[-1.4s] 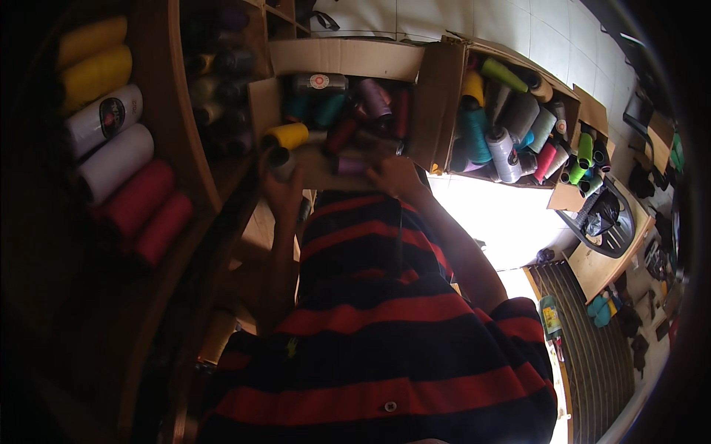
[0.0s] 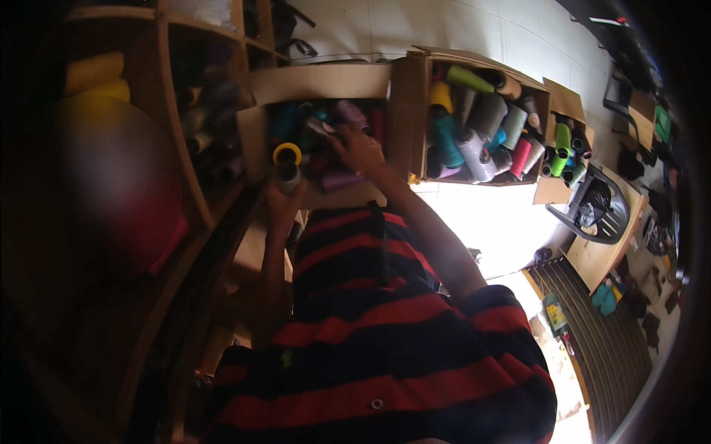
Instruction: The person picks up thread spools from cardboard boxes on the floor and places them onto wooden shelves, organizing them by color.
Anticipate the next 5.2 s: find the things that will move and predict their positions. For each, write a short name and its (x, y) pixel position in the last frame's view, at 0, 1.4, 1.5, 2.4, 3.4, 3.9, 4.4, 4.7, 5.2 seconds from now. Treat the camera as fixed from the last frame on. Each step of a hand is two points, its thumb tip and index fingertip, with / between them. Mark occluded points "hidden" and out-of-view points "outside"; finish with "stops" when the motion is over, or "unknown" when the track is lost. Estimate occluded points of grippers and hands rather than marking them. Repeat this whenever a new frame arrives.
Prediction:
grey-brown thread spool: hidden hidden hidden hidden (533, 114) (543, 129) (510, 131) stops
white thread spool with label: (475, 155) (475, 155) (475, 155) (473, 155) (472, 130) (480, 118) stops
left hand: (303, 184)/(290, 168) (364, 156)/(347, 143) (366, 160)/(348, 146) (462, 140)/(438, 114) (473, 135)/(457, 109) (470, 138)/(459, 113) (496, 153)/(498, 125) (492, 150)/(500, 123) (438, 154)/(436, 133)
right hand: (329, 143)/(339, 129) (506, 143)/(504, 134) (481, 132)/(478, 117) (471, 103)/(463, 94) (521, 120)/(528, 99) (536, 136)/(542, 116) (501, 124)/(499, 103) (525, 122)/(519, 114) (510, 128)/(505, 118)

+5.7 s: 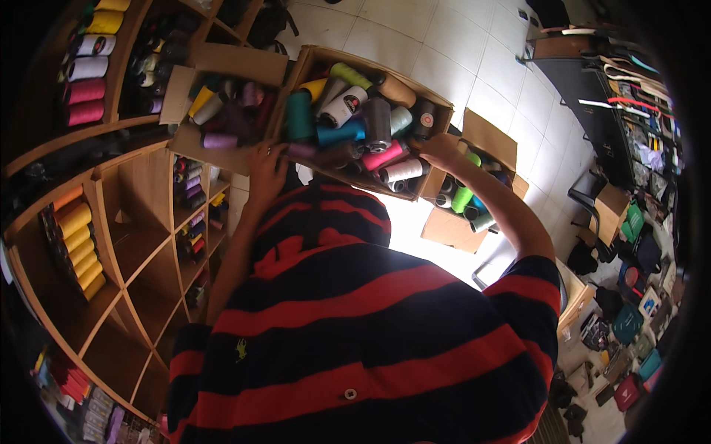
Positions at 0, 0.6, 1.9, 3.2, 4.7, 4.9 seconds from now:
golden yellow thread spool: (417, 144) (423, 140) (184, 173) (75, 198) stops
left hand: (284, 159)/(286, 145) (294, 168)/(294, 159) (209, 175)/(195, 156) (165, 231)/(165, 222) (157, 214)/(174, 226) (196, 181)/(209, 200)
right hand: (426, 155)/(429, 156) (436, 139)/(429, 138) (215, 175)/(207, 150) (100, 186)/(96, 173) (277, 148)/(278, 170) (322, 155)/(328, 181)

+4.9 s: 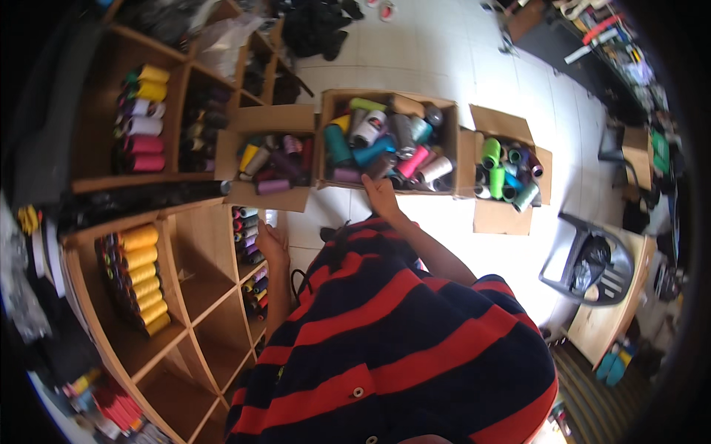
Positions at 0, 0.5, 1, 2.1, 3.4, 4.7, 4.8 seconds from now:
grey-brown thread spool: (403, 134) (403, 134) (417, 131) hidden (363, 173) (390, 160) (392, 159)
dark grey thread spool with label: (433, 115) (433, 115) (433, 115) (433, 115) (431, 117) (449, 128) (449, 129)
left hand: (257, 219)/(271, 234) (332, 169)/(330, 163) (347, 167)/(335, 143) (384, 173)/(383, 154) (349, 161)/(369, 163) (406, 172)/(386, 151) (409, 171)/(389, 150)
right hand: (364, 176)/(375, 198) (429, 167)/(429, 164) (417, 144)/(431, 137) (440, 145)/(438, 128) (435, 126)/(428, 107) (442, 134)/(453, 119) (441, 134)/(452, 119)

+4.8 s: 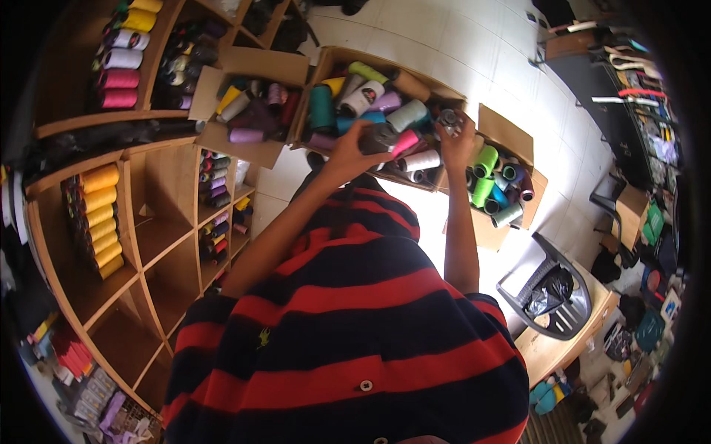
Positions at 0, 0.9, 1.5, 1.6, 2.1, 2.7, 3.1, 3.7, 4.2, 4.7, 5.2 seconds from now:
grey-brown thread spool: (378, 139) (351, 141) (351, 141) (351, 141) (351, 141) (351, 141) (351, 141) (351, 141) hidden hidden hidden
slim lilac thread spool: (247, 135) (247, 135) (247, 135) (247, 135) (247, 135) (256, 136) (252, 135) (237, 146) (222, 159) (221, 192) (198, 228)
lilac thread spool: (277, 94) (277, 94) (277, 94) (277, 94) (277, 94) (277, 94) (277, 94) (277, 94) (282, 93) (287, 89) (231, 143)
dark purple thread spool: hidden (257, 116) (257, 116) (257, 116) (257, 116) (269, 113) (291, 126) (271, 121) (270, 119) (270, 119) hidden
left hand: (393, 158)/(377, 127) (364, 113)/(375, 101) (79, 215)/(95, 193) (71, 216)/(84, 187) (210, 123)/(213, 120) (248, 143)/(242, 138) (249, 143)/(242, 129) (242, 158)/(231, 147) (226, 166)/(228, 165) (228, 197)/(231, 191) (203, 235)/(208, 217)
right hand: (440, 125)/(457, 113) (447, 113)/(465, 116) (446, 118)/(466, 109) (438, 107)/(455, 97) (306, 112)/(305, 97) (278, 138)/(272, 125) (299, 135)/(305, 120) (285, 124)/(281, 114) (284, 112)/(287, 102) (289, 93)/(296, 80) (252, 156)/(233, 134)

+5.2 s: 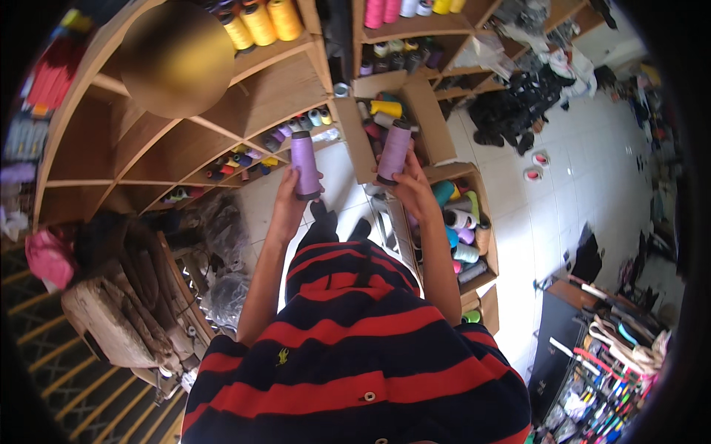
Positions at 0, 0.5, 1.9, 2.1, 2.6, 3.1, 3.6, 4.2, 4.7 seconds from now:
slim lilac thread spool: (304, 164) (178, 180) (109, 96) (110, 93) (131, 74) (123, 70) (111, 89) (74, 139) (74, 139)
lilac thread spool: (393, 152) (240, 152) (134, 103) stops
left hand: (295, 171)/(307, 163) (179, 188)/(191, 170) (115, 96)/(108, 99) (120, 98)/(115, 101) (133, 89)/(124, 81) (132, 81)/(127, 79) (118, 96)/(113, 97) (72, 156)/(79, 143) (57, 272)/(58, 243)
right hand: (395, 177)/(395, 146) (254, 168)/(253, 135) (139, 115)/(142, 93) stops

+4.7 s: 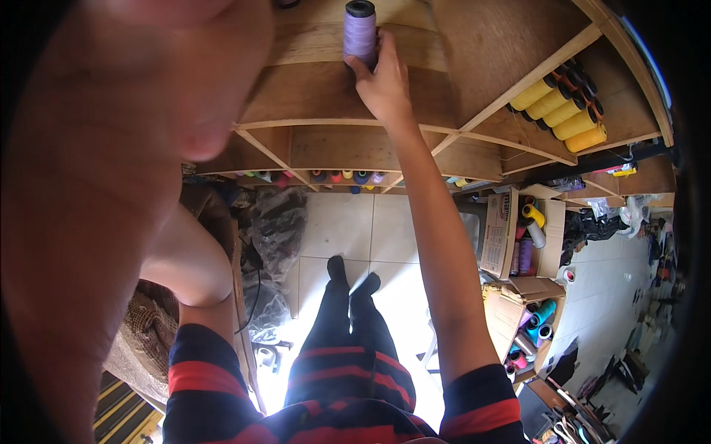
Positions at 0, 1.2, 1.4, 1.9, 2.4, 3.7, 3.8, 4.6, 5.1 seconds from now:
slim lilac thread spool: (288, 3) hidden hidden (322, 133) (439, 285) (529, 290) (532, 290) (536, 327) (528, 336)
lilac thread spool: (359, 34) (362, 39) (364, 34) (442, 170) (502, 306) (545, 312) (547, 313) (546, 350) (546, 351)
left hand: outside outside outside (335, 155)/(338, 116) (471, 295)/(467, 282) (558, 291)/(543, 309) (560, 292)/(545, 310) (566, 339)/(550, 336) (556, 336)/(542, 349)
right hand: (351, 58)/(374, 32) (347, 61)/(369, 37) (351, 57)/(375, 39) (417, 186)/(454, 161) (497, 319)/(503, 303) (528, 348)/(530, 341) (525, 352)/(527, 346) (498, 361)/(501, 362) (536, 355)/(530, 357)

